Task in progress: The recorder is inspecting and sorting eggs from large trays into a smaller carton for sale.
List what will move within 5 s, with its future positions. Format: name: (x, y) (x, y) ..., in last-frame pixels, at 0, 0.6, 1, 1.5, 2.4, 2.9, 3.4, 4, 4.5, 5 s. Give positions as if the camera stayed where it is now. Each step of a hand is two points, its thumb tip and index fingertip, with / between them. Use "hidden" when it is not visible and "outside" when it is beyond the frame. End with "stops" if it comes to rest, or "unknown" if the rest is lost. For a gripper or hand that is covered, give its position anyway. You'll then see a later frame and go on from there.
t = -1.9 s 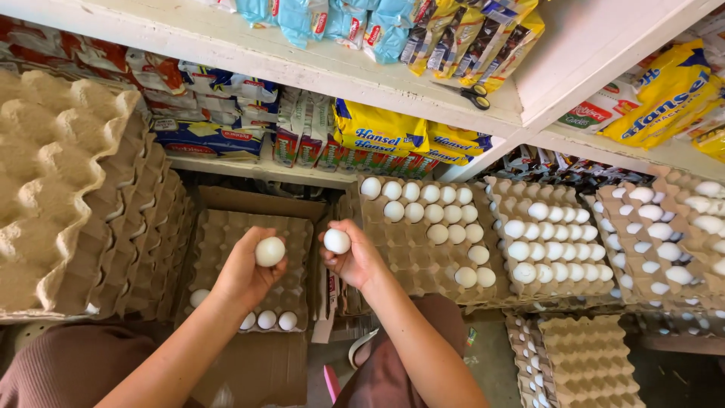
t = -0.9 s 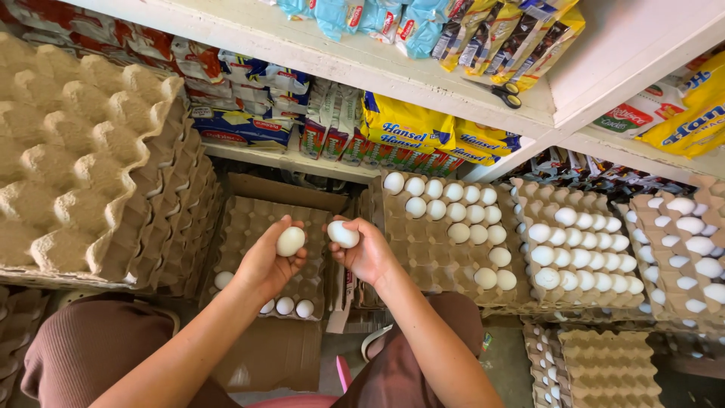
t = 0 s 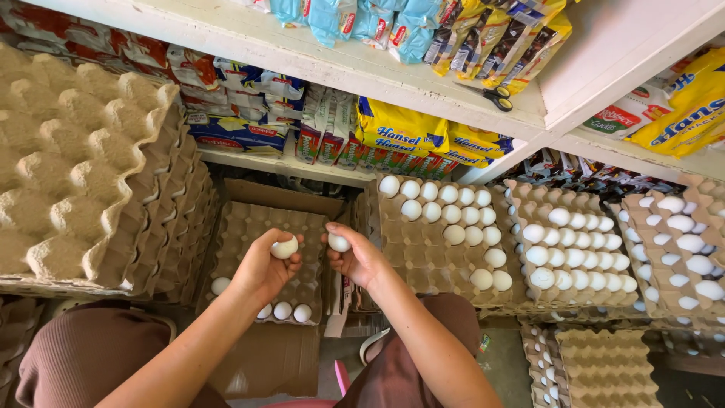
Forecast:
white egg: (284, 246) (288, 245) (286, 250) (279, 257) (290, 302) hidden hidden hidden hidden (293, 292)
white egg: (339, 241) (335, 240) (335, 241) (324, 248) (311, 303) (308, 307) (307, 309) hidden hidden (313, 295)
left hand: (286, 235)/(295, 236) (282, 229)/(300, 236) (285, 231)/(293, 234) (282, 242)/(281, 236) (281, 313)/(288, 298) (288, 306)/(290, 299) (287, 307)/(290, 299) (307, 282)/(302, 265) (390, 269)/(390, 253) (478, 295)/(475, 271)
right hand: (334, 227)/(331, 227) (340, 221)/(325, 228) (337, 224)/(328, 228) (322, 237)/(319, 243) (309, 311)/(308, 289) (308, 314)/(308, 298) (302, 313)/(305, 296) (308, 298)/(312, 279) (489, 276)/(489, 256) (497, 293)/(496, 272)

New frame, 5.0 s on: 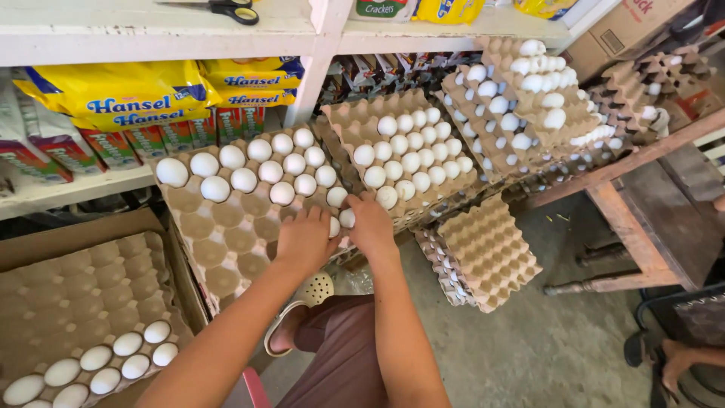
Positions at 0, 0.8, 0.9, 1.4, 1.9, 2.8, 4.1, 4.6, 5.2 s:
white egg: (331, 227) (204, 220) (185, 226) (84, 243) (26, 264) (29, 261) (39, 277) (33, 278) (30, 294)
white egg: (348, 218) (296, 199) (271, 202) (159, 229) (119, 251) (99, 248) (110, 250) (115, 248) (101, 252)
left hand: (336, 240)/(325, 218) (193, 221)/(208, 212) (169, 227)/(190, 221) (50, 238)/(90, 230) outside/(31, 251) outside/(29, 247) (16, 266)/(45, 250) outside/(40, 241) outside/(39, 262)
right hand: (355, 228)/(346, 209) (300, 219)/(303, 189) (279, 217)/(277, 184) (165, 210)/(144, 210) (134, 240)/(101, 243) (119, 240)/(94, 226) (118, 229)/(105, 223) (122, 219)/(98, 235) (114, 232)/(83, 231)

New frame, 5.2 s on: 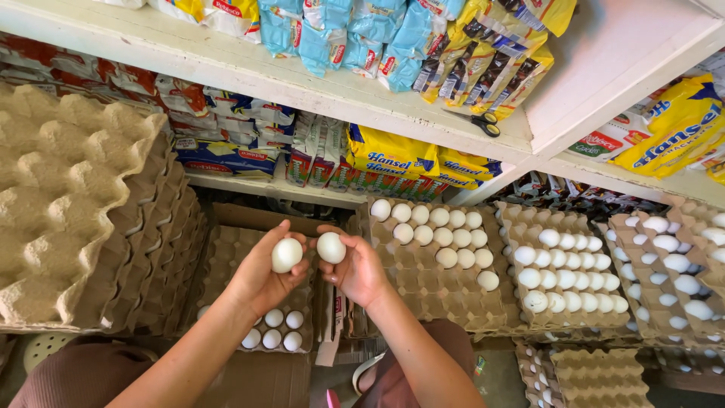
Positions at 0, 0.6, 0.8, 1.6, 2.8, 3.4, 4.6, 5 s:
white egg: (287, 255) (287, 260) (289, 266) (271, 262) (281, 301) (287, 299) hidden (274, 295)
white egg: (331, 247) (330, 252) (333, 259) (322, 255) (300, 305) (299, 300) (293, 297) (293, 297)
white egg: (381, 210) (381, 210) (381, 210) (381, 210) (381, 210) (381, 210) (383, 208) (332, 224)
white egg: (403, 233) (403, 233) (403, 233) (403, 233) (403, 233) (403, 233) (396, 232) (395, 221)
left hand: (283, 225)/(297, 238) (276, 227)/(293, 242) (294, 243)/(302, 250) (273, 239)/(279, 244) (285, 310)/(282, 291) (279, 305)/(282, 291) (378, 218)/(377, 197) (324, 220)/(324, 211)
right hand: (342, 238)/(324, 229) (336, 237)/(326, 238) (337, 245)/(326, 244) (332, 246)/(312, 238) (308, 313)/(299, 297) (304, 311)/(297, 293) (401, 242)/(392, 226) (397, 229)/(404, 208)

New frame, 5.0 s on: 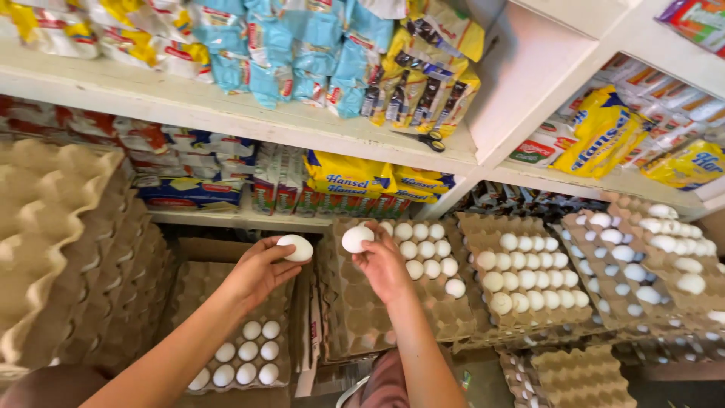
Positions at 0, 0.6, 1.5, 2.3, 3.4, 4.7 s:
white egg: (294, 248) (268, 271) (263, 280) (258, 281) (234, 285) (249, 306)
white egg: (358, 239) (316, 266) (314, 269) (311, 271) (304, 287) (286, 316)
left hand: (289, 246)/(289, 238) (261, 257)/(283, 247) (267, 255)/(279, 263) (260, 257)/(264, 256) (240, 264)/(251, 265) (259, 316)/(248, 301)
right hand: (362, 246)/(366, 225) (320, 259)/(312, 255) (323, 248)/(306, 254) (321, 263)/(309, 254) (298, 276)/(302, 270) (279, 322)/(286, 306)

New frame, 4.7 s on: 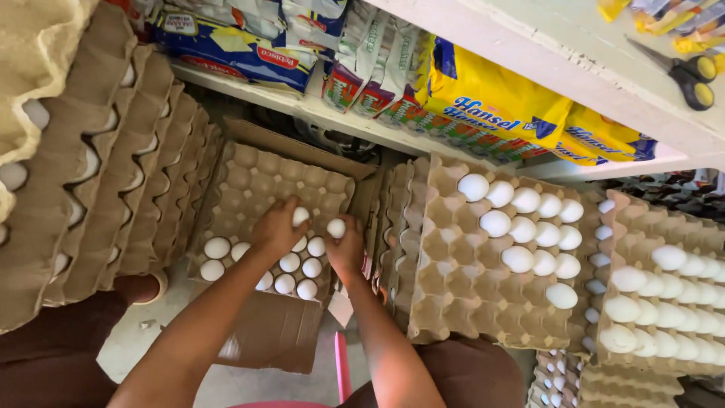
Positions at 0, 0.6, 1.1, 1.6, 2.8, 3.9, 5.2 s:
white egg: (299, 216) (302, 220) (309, 218) (352, 276) hidden hidden hidden
white egg: (336, 228) (322, 225) stops
white egg: (495, 223) (495, 223) (495, 223) (495, 223) (328, 186) (286, 242) (274, 244)
white egg: (518, 258) (518, 258) (518, 258) (518, 258) (462, 207) (351, 237) (360, 238)
left hand: (307, 223)/(298, 201) (307, 231)/(301, 210) (312, 218)/(301, 197) (424, 211)/(431, 197) (312, 166)/(326, 168) (278, 208)/(309, 209) (272, 212)/(293, 220)
right hand: (328, 232)/(339, 216) (317, 230)/(324, 216) (323, 214)/(333, 192) (442, 227)/(460, 209) (467, 217)/(465, 190) (361, 224)/(347, 217) (370, 216)/(355, 224)

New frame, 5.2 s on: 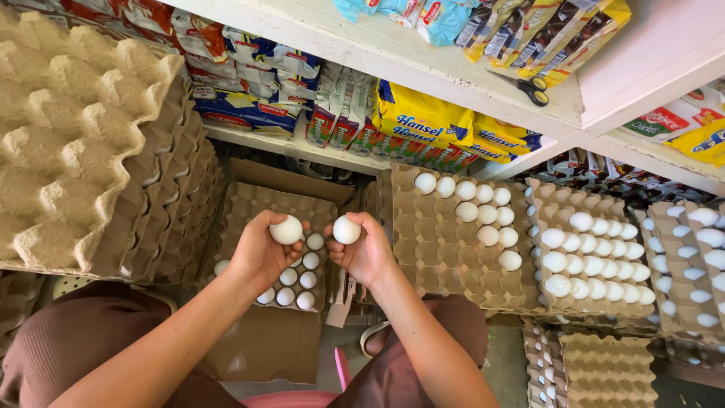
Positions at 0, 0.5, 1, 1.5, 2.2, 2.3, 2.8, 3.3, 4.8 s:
white egg: (285, 229) (295, 230) (295, 233) (288, 240) (288, 241) (291, 240) (283, 239) (284, 247) (260, 249)
white egg: (347, 229) (340, 225) (339, 227) (334, 236) (328, 236) (327, 237) (330, 233) (339, 227) (283, 255)
left hand: (281, 216)/(296, 222) (285, 220)/(307, 210) (286, 220)/(303, 222) (291, 231)/(293, 220) (290, 240)/(291, 220) (291, 239)/(295, 220) (280, 221)/(296, 221) (287, 217)/(293, 232) (267, 265)/(261, 247)
right hand: (353, 214)/(342, 223) (351, 215)/(330, 208) (348, 215)/(330, 218) (340, 232)/(336, 221) (324, 258)/(324, 222) (323, 260)/(324, 223) (332, 252)/(322, 213) (353, 218)/(330, 223) (283, 269)/(284, 248)

